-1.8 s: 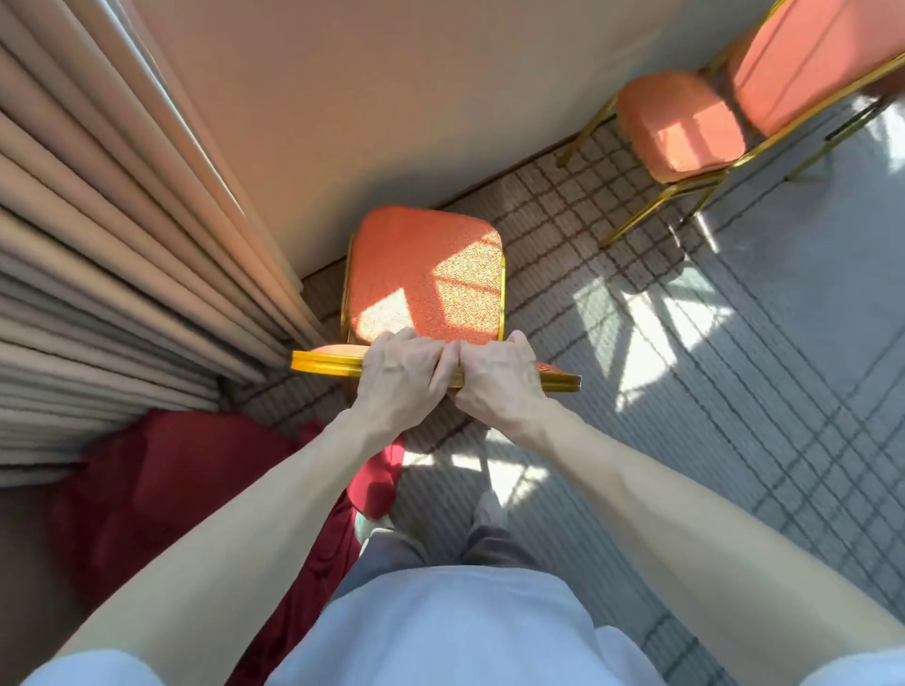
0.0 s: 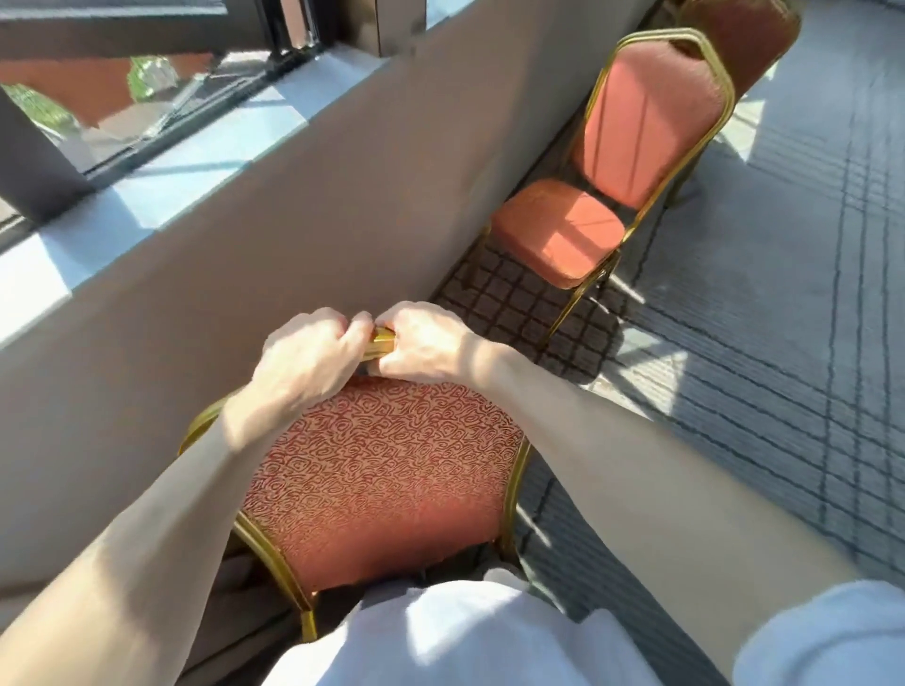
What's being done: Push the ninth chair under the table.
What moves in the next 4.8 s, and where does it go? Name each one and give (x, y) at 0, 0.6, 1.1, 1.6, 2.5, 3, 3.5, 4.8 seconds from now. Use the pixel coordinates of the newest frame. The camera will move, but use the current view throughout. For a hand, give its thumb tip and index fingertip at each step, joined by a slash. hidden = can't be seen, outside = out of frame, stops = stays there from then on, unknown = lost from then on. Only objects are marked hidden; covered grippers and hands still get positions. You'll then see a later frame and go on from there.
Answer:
orange chair with gold frame: (389, 488) (678, 519) outside outside outside outside outside hidden
left hand: (366, 311)/(349, 351) (820, 408)/(738, 408) outside outside outside unknown
right hand: (369, 356)/(397, 355) (751, 434)/(759, 442) outside outside outside outside unknown

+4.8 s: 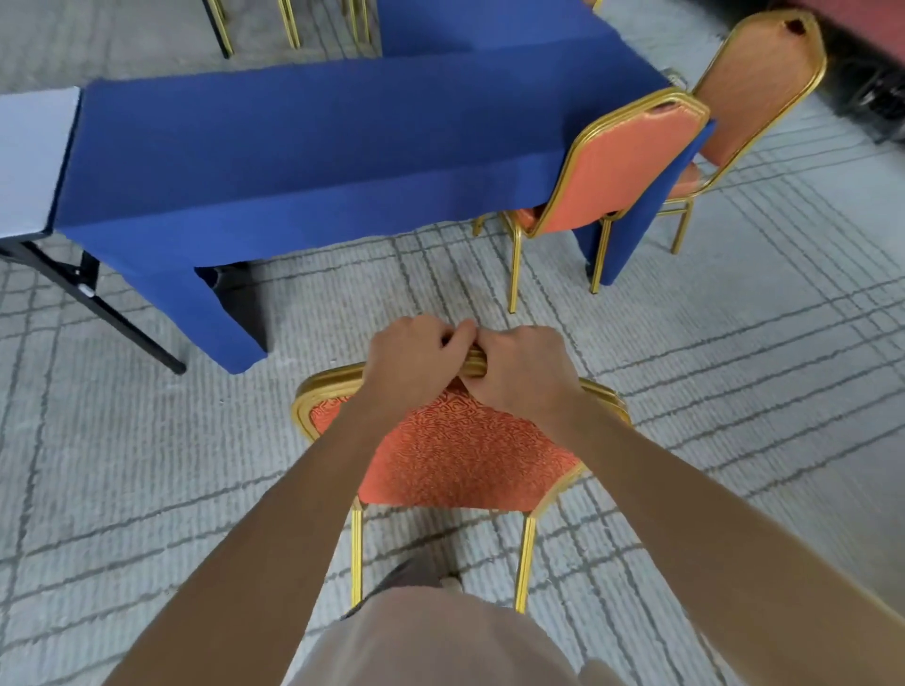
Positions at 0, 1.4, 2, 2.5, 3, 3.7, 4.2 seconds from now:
orange chair with gold frame: (452, 453) (445, 135) (482, 136) (517, 139) (505, 119) (495, 105) (497, 75)
left hand: (472, 314)/(450, 365) (463, 101)/(462, 115) (490, 131)/(491, 139) (497, 112)/(488, 149) (482, 96)/(477, 123) (486, 91)/(483, 121) (470, 79)/(473, 102)
right hand: (456, 366)/(467, 349) (474, 129)/(485, 129) (501, 143)/(498, 142) (501, 148)/(499, 149) (487, 130)/(496, 132) (495, 119)/(505, 118) (489, 95)/(492, 99)

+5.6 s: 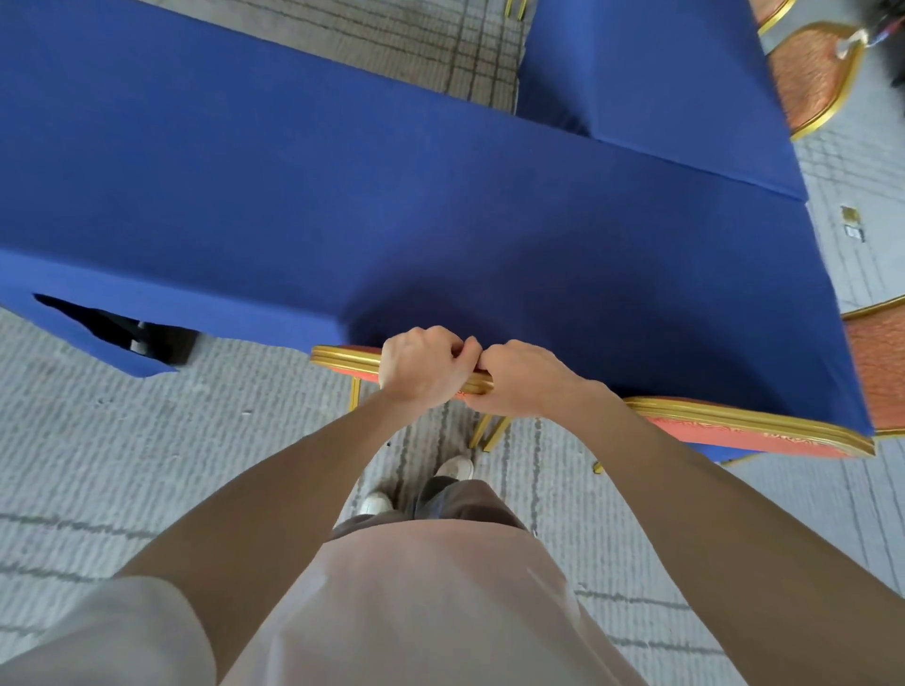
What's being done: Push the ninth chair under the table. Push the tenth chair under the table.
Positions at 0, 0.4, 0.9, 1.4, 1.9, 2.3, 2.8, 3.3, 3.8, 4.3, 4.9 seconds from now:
orange chair with gold frame: (460, 392) (463, 392) (453, 372) stops
left hand: (467, 334)/(447, 374) (464, 322)/(457, 347) (52, 347)/(96, 359) unknown
right hand: (462, 391)/(483, 387) (458, 384)/(473, 379) (109, 373)/(119, 369) unknown

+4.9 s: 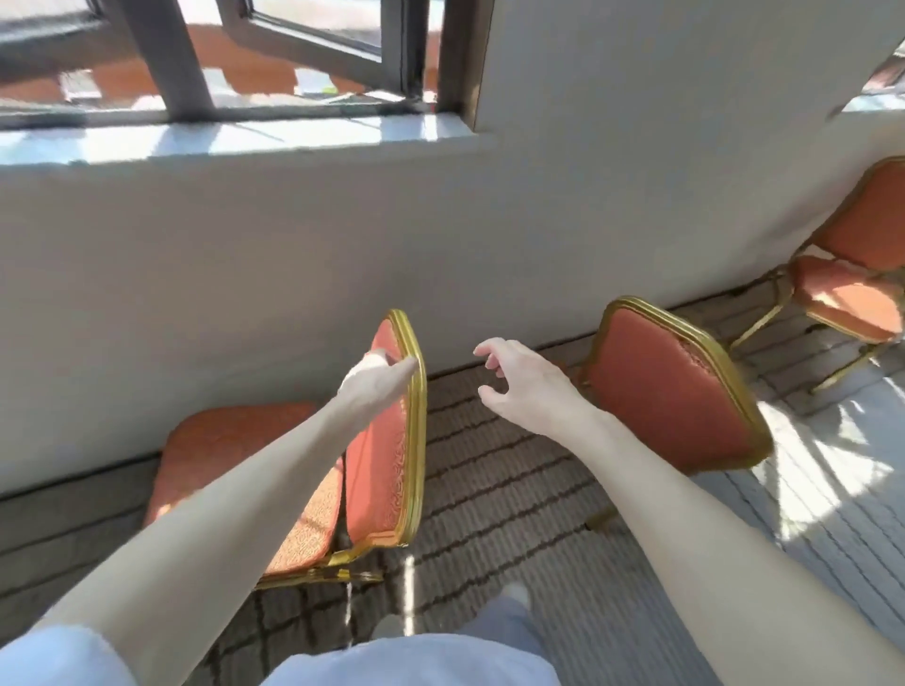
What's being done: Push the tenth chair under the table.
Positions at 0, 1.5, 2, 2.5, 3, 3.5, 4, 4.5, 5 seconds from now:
orange chair with gold frame: (353, 474) hidden hidden (62, 514) outside outside outside outside hidden

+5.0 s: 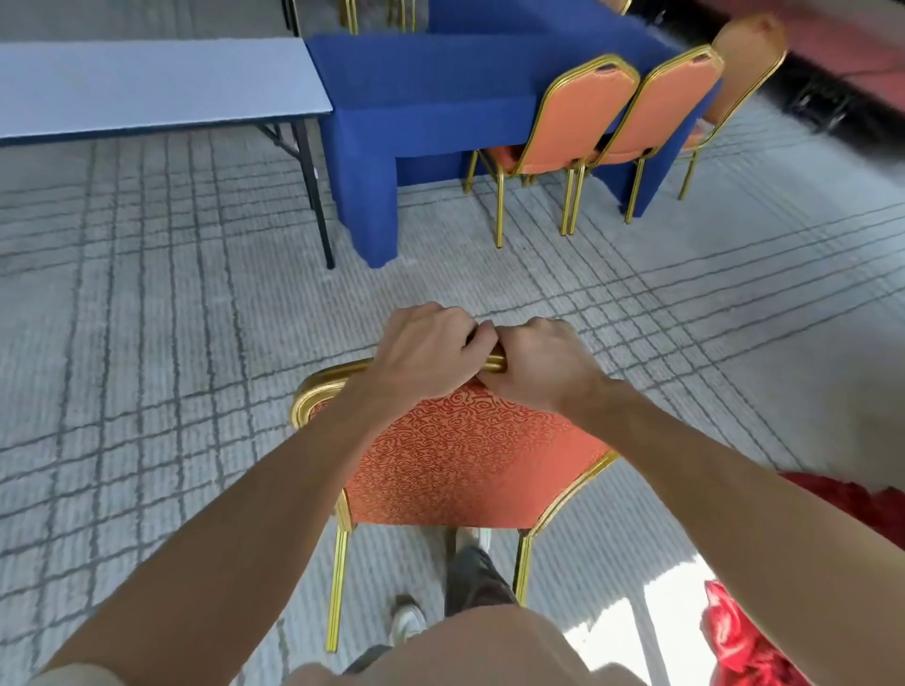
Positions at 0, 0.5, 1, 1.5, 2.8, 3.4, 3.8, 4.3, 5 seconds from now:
orange chair with gold frame: (452, 455) (504, 305) (517, 213) (506, 156) (530, 72) (514, 45) (510, 48) (517, 53) (499, 72)
left hand: (486, 316)/(450, 355) (528, 238)/(505, 283) (519, 141)/(502, 177) (509, 79)/(492, 111) (517, 52)/(515, 63) (509, 13)/(501, 36) (501, 16)/(497, 33) (510, 29)/(505, 42) (495, 65)/(493, 73)
right hand: (477, 357)/(490, 348) (519, 279)/(534, 278) (521, 165)/(528, 179) (501, 107)/(510, 115) (520, 79)/(526, 78) (505, 34)/(516, 34) (503, 31)/(514, 31) (515, 35)/(523, 45) (499, 77)/(506, 77)

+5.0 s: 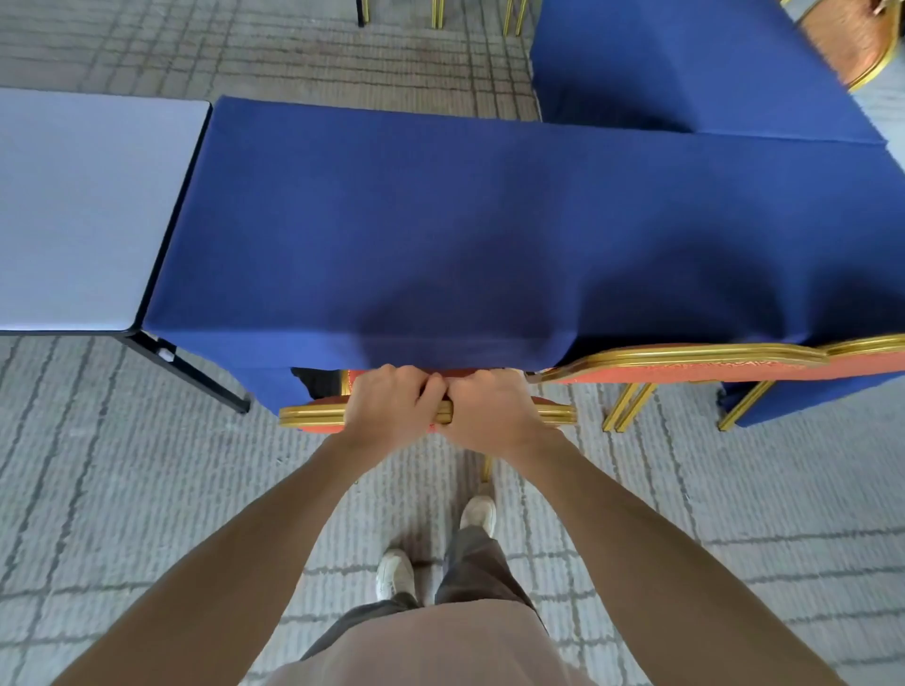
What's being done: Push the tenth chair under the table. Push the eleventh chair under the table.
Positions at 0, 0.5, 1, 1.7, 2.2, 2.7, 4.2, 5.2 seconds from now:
orange chair with gold frame: (428, 413) (440, 377) (424, 365) (424, 350) (423, 347) (347, 413) hidden hidden
left hand: (431, 379)/(420, 399) (431, 345)/(411, 375) (437, 316)/(416, 350) (439, 311)/(425, 338) (422, 303)/(410, 334) (61, 369)/(87, 389) unknown
right hand: (434, 411)/(454, 412) (431, 373)/(443, 374) (444, 351)/(456, 359) (441, 346)/(449, 350) (424, 343)/(423, 336) (120, 407)/(107, 377) unknown

